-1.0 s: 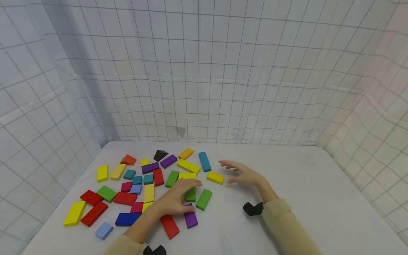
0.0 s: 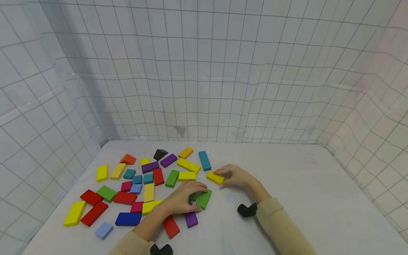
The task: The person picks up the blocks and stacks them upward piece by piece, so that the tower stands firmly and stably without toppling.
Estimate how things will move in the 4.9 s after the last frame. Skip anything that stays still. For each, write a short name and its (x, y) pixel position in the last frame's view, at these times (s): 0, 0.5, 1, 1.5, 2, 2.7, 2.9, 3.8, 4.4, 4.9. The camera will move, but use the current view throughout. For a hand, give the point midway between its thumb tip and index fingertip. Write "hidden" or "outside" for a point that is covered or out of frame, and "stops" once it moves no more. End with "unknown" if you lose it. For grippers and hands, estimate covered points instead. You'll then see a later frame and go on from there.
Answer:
yellow wooden block: (215, 178) (214, 180) (216, 181) (241, 188) (257, 195) (265, 196) stops
green wooden block: (204, 199) (204, 199) (204, 199) (219, 194) (242, 197) (256, 197) stops
left hand: (199, 200) (198, 199) (199, 200) (214, 196) (237, 198) (250, 197) (252, 197) (208, 201) (186, 217) (186, 216)
right hand: (209, 179) (208, 179) (211, 181) (234, 188) (251, 195) (257, 196) (259, 197) (233, 188) (188, 190) (186, 191)

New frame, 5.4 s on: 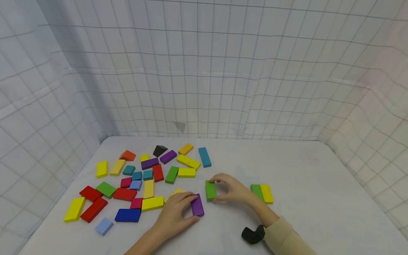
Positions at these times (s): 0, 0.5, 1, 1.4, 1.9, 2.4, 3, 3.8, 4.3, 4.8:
purple wooden block: (198, 205) (219, 196) (231, 195) (234, 195) (238, 195) stops
green wooden block: (211, 190) (231, 194) (240, 195) (244, 195) (247, 195) stops
left hand: (193, 207) (214, 197) (225, 195) (228, 196) (232, 196) (234, 195) (238, 194) (239, 194) (233, 190) (186, 190)
right hand: (205, 191) (225, 195) (235, 195) (240, 194) (257, 194) (257, 194) (256, 193) (253, 194) (260, 194) (261, 194)

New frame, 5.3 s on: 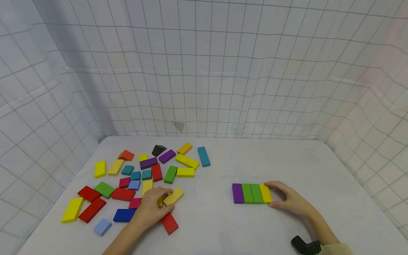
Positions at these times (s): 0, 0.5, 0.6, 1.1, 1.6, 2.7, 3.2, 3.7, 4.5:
pale yellow wooden block: (173, 197) (194, 186) (203, 182) (241, 175) (255, 178) stops
left hand: (168, 199) (186, 187) (195, 183) (233, 175) (247, 177) (248, 177) (229, 172) (183, 170) (183, 169)

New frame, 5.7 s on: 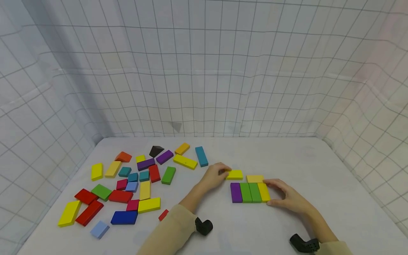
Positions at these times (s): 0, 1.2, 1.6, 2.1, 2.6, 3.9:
red wooden block: (163, 215) (163, 215) (163, 215) (163, 215) (169, 220) (259, 211)
left hand: (223, 172) (228, 176) (212, 172) (178, 207) (165, 220) (251, 211)

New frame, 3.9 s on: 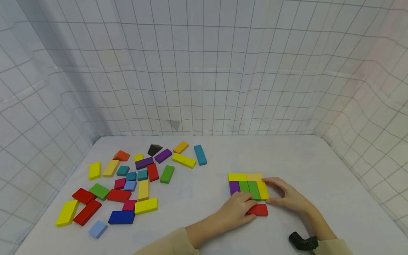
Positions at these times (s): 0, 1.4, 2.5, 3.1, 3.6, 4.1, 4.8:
yellow wooden block: (146, 205) (146, 205) (146, 205) (147, 206) (200, 203) (239, 209) (244, 206)
left hand: (250, 210) (255, 206) (151, 202) (144, 207) (195, 204) (232, 210) (237, 209)

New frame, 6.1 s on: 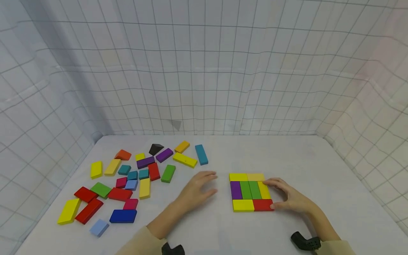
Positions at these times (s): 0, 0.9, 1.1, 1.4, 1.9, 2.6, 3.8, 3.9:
green wooden block: (168, 174) (168, 173) (171, 174) (199, 173) (250, 187) (259, 189) stops
left hand: (210, 184) (164, 174) (168, 174) (194, 174) (244, 188) (254, 191) (238, 183) (226, 179)

